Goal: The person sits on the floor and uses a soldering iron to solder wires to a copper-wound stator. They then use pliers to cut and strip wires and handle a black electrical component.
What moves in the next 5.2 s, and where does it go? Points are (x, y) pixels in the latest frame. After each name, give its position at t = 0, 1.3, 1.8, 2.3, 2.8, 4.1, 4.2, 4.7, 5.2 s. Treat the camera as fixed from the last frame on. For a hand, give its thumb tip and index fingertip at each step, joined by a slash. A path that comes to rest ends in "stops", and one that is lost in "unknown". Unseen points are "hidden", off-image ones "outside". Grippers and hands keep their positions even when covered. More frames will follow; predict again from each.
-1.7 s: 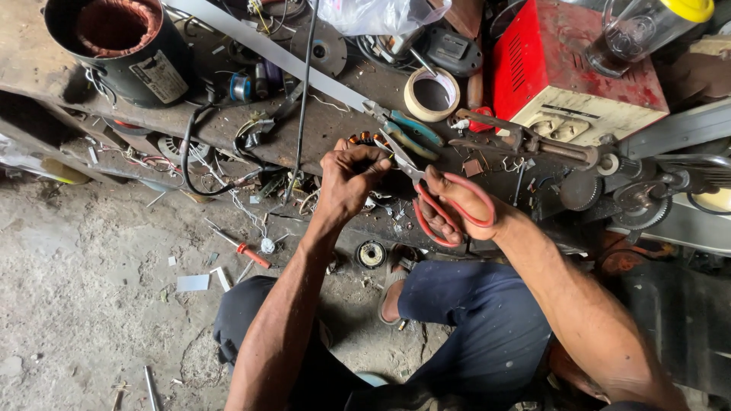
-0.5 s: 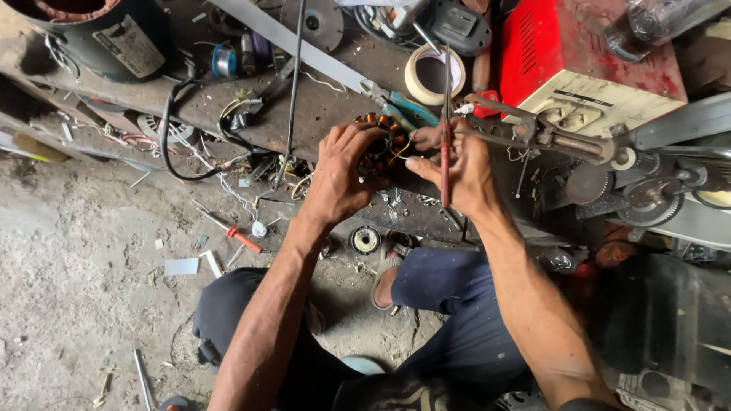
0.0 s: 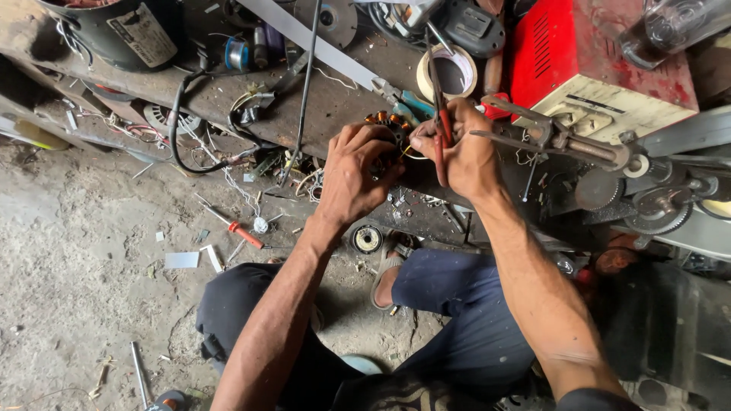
red-handled scissors: (441, 120) (436, 181) (436, 182) (427, 166) (424, 163) (437, 176) (438, 176) (458, 146) (468, 133)
copper-wound stator ring: (388, 137) (390, 133) (391, 131) (389, 129) (383, 129) (374, 133) (373, 136) (386, 140) (382, 144)
left hand: (405, 172)/(395, 154) (412, 153)/(408, 152) (418, 153)/(409, 149) (406, 150)/(401, 148) (397, 133)/(392, 138) (399, 143)/(396, 149) (399, 143)/(396, 147) (405, 157)/(395, 135) (212, 96)/(198, 80)
right hand: (408, 139)/(427, 124) (428, 195)/(452, 191) (425, 200)/(447, 206) (423, 185)/(449, 173) (418, 174)/(441, 172) (426, 153)/(427, 204) (428, 152)/(424, 202) (466, 168)/(482, 151) (482, 154)/(492, 142)

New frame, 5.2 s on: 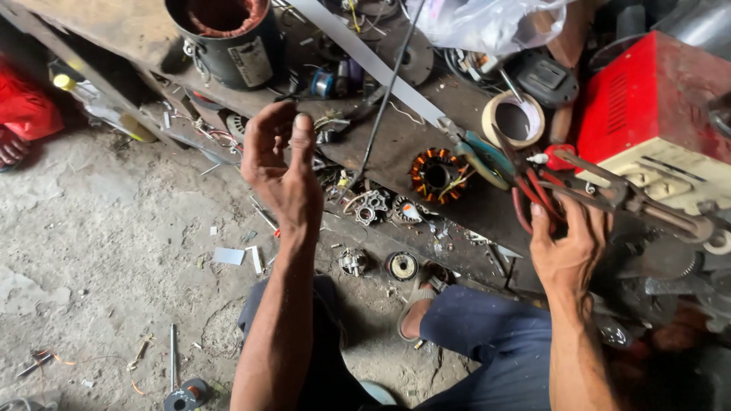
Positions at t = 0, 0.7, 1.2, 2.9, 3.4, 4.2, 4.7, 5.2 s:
red-handled scissors: (528, 180) (527, 184) (530, 183) (534, 198) stops
black cable harness with grommet: (326, 128) (326, 128) (275, 104) hidden hidden outside outside outside
tangled white string: (292, 193) (292, 193) (292, 193) hidden (164, 151) (150, 131) (173, 289) (209, 297)
left hand: (307, 122)/(296, 107) outside (268, 103)/(268, 111) unknown
right hand: (541, 203)/(553, 193) (544, 202)/(559, 203) (541, 203)/(547, 204) (267, 121)/(287, 27) (76, 216)/(46, 127) (109, 180)/(53, 169) outside outside

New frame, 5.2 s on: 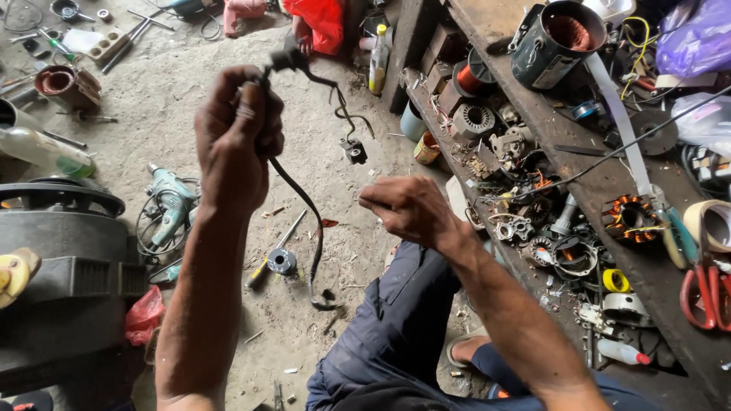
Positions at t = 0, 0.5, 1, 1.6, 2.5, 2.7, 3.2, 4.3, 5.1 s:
black cable harness with grommet: (275, 163) (281, 199) (403, 230) (501, 296) (498, 300) (497, 311) (494, 338) (488, 346) (531, 331)
tangled white string: (361, 200) (378, 127) (379, 167) stops
left hand: (247, 81)/(259, 79) (276, 131)/(287, 129) (405, 231)/(410, 228) (479, 326)/(492, 281) (500, 321)/(513, 295) (502, 331)/(514, 306) (502, 356)/(514, 342) (484, 349)/(497, 340) (536, 336)/(534, 326)
right hand: (372, 197)/(366, 198) (400, 117)/(362, 112) (486, 272)/(483, 261) (524, 311)/(525, 308) (525, 308)/(506, 297) (519, 316)/(506, 311) (519, 349)/(508, 342) (521, 361)/(521, 354) (549, 340)/(549, 330)

